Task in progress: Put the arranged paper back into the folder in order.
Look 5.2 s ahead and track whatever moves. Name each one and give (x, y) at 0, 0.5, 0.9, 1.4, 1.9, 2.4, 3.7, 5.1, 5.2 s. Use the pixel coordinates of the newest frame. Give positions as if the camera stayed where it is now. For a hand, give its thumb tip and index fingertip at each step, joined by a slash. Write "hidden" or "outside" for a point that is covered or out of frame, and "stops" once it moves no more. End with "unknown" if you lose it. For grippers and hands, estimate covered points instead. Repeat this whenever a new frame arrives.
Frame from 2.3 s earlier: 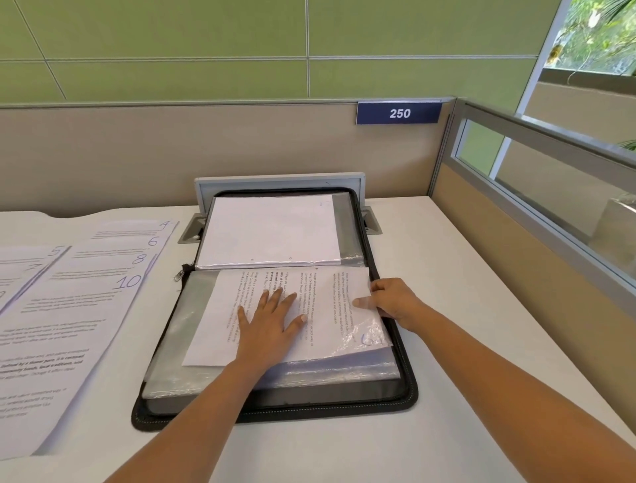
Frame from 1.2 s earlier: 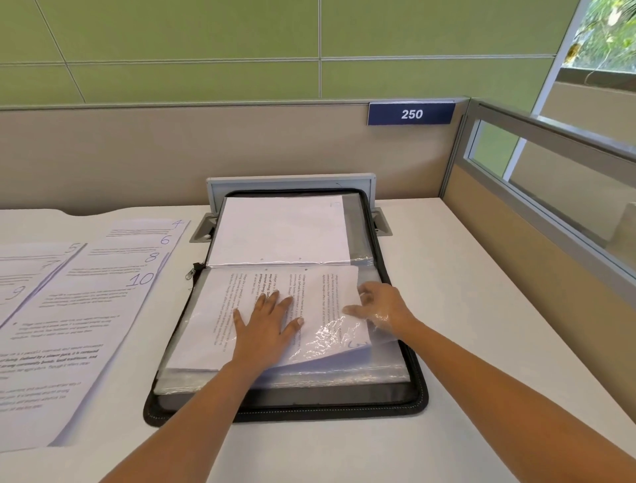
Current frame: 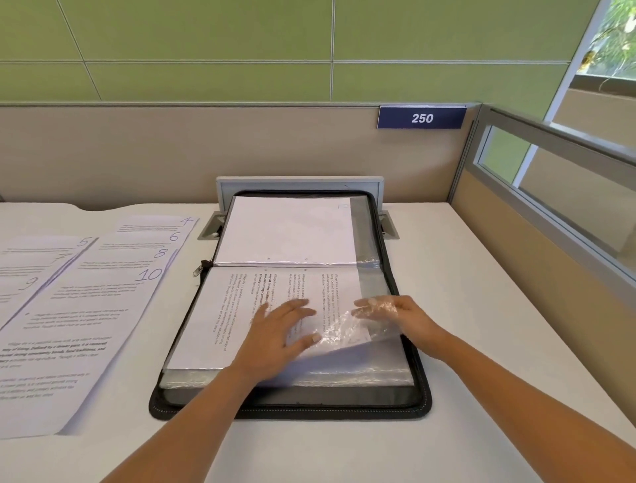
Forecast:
printed sheet numbered 3: (270, 317) (264, 307) (260, 261) (282, 231) stops
clear plastic sleeve: (285, 317) (282, 302) (275, 256) (298, 230) (293, 232) stops
printed sheet numbered 4: (157, 224) (157, 224) (157, 224) (157, 224) (157, 224) (157, 224) (157, 224) (184, 205) (196, 201)
left hand: (319, 336)/(318, 305) (320, 288)/(320, 285) (309, 273)/(309, 245) (263, 316)/(253, 293) (263, 315)/(253, 294) (239, 319)/(244, 306) (96, 276)/(112, 261) (109, 276)/(112, 262) (112, 280)/(111, 263)
right hand: (369, 301)/(353, 305) (343, 330)/(358, 339) (311, 298)/(289, 279) (307, 285)/(305, 262) (317, 286)/(325, 265) (289, 316)/(301, 292) (159, 231)/(180, 228) (213, 161)/(215, 166) (228, 155)/(230, 161)

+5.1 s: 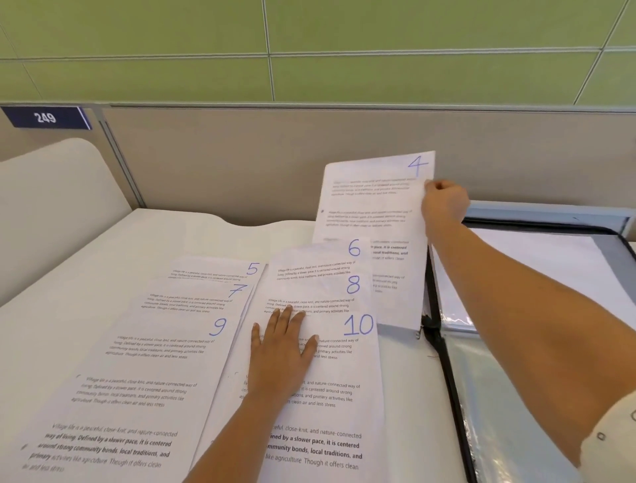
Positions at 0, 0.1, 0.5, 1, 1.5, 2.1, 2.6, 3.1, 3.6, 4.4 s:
printed sheet numbered 4: (376, 234) (398, 232) (550, 277) outside outside outside outside outside outside outside
clear plastic sleeve: (512, 418) (512, 418) (512, 418) (512, 418) (512, 418) (512, 418) (512, 418) (518, 414) (524, 417) (528, 418)
left hand: (316, 330)/(301, 304) (313, 333)/(300, 306) (345, 338)/(337, 315) (531, 451)/(505, 402) outside/(564, 426) outside outside outside outside outside
right hand: (434, 183)/(427, 188) (466, 177)/(456, 183) outside outside outside outside outside outside outside outside

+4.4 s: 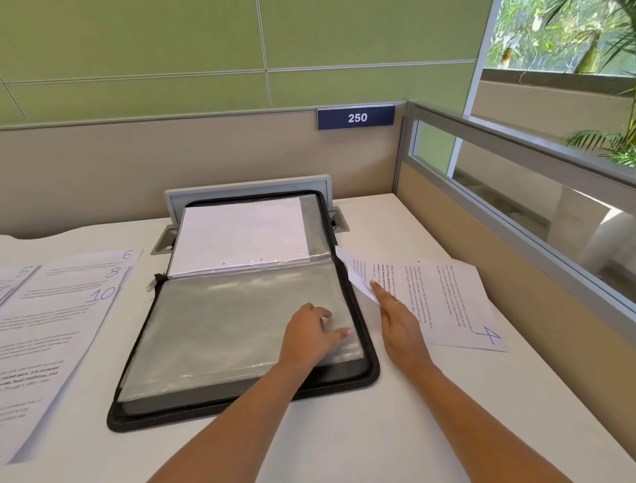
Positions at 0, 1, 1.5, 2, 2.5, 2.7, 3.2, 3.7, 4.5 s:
left hand: (351, 325)/(330, 312) (341, 320)/(321, 332) (331, 328)/(333, 332) (334, 319)/(335, 327) (330, 327)/(324, 315) (331, 315)/(329, 305) (337, 311)/(341, 304) (333, 323)/(325, 323) (329, 280)/(328, 292)
right hand: (383, 306)/(371, 283) (387, 306)/(376, 281) (378, 299)/(361, 276) (386, 296)/(360, 277) (390, 313)/(365, 302) (386, 320)/(360, 311) (355, 322)/(330, 307) (346, 320)/(334, 294) (361, 295)/(332, 274)

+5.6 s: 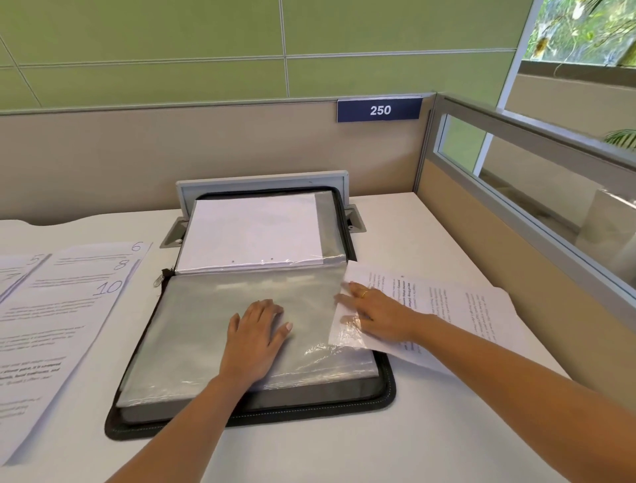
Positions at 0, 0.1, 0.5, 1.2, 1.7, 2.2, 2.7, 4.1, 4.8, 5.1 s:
printed sheet numbered 4: (422, 319) (422, 318) (420, 307) (406, 302) (381, 299) (368, 304) (348, 312) (277, 316) (242, 321) (244, 321)
left hand: (286, 324)/(281, 311) (286, 322)/(281, 304) (282, 318)/(275, 295) (324, 335)/(317, 324) (258, 293)/(257, 294) (258, 322)/(259, 299) (257, 324)/(258, 298) (275, 332)/(270, 298) (281, 336)/(279, 301) (284, 343)/(281, 301)
right hand: (343, 318)/(334, 294) (335, 324)/(332, 292) (332, 317)/(310, 311) (314, 332)/(302, 290) (301, 331)/(287, 296) (314, 336)/(292, 303) (294, 348)/(267, 308) (282, 344)/(265, 310) (298, 341)/(279, 303) (292, 334)/(284, 305)

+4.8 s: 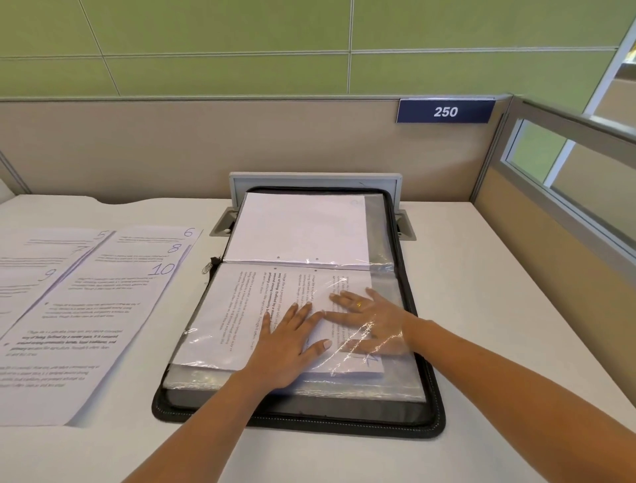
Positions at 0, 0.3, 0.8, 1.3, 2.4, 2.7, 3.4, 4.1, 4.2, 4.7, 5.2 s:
printed sheet numbered 4: (281, 318) (283, 317) (283, 309) (276, 282) (302, 230) stops
clear plastic sleeve: (297, 322) (298, 320) (297, 311) (295, 278) (315, 231) stops
left hand: (328, 344)/(323, 304) (331, 352)/(325, 305) (302, 356)/(316, 325) (300, 291)/(298, 296) (248, 333)/(245, 300) (252, 330)/(243, 304) (63, 335)/(60, 315) (4, 298)/outside stops
right hand: (343, 350)/(322, 306) (335, 341)/(327, 309) (406, 323)/(394, 339) (349, 352)/(356, 357) (334, 302)/(339, 279) (330, 319)/(337, 294) (189, 309)/(197, 301) (44, 266)/(57, 259) (56, 261)/(69, 253) (63, 245)/(85, 241) (84, 221)/(87, 214)

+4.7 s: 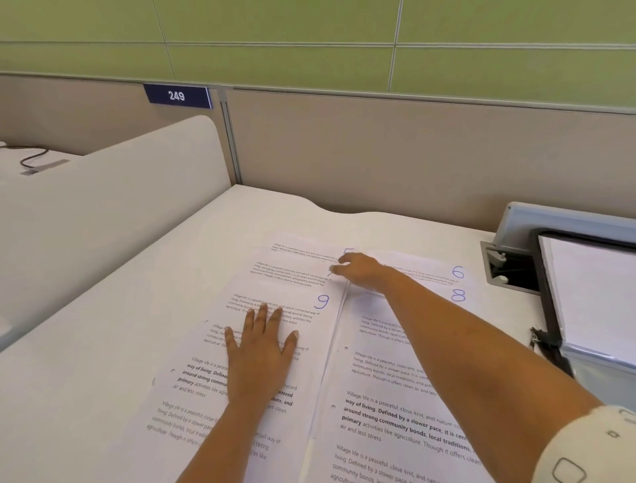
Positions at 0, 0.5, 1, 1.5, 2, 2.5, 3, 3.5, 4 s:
printed sheet numbered 5: (309, 250) (307, 239) (336, 258) (397, 224) (506, 245) outside outside outside outside
left hand: (292, 326)/(276, 300) (291, 329)/(276, 300) (295, 332)/(277, 301) (291, 329)/(277, 301) (322, 337)/(304, 311) (592, 456)/(546, 400) outside outside outside
right hand: (330, 266)/(338, 260) (350, 239)/(348, 231) (389, 222)/(395, 213) (461, 214)/(459, 207) (598, 271)/(601, 261) outside outside outside outside

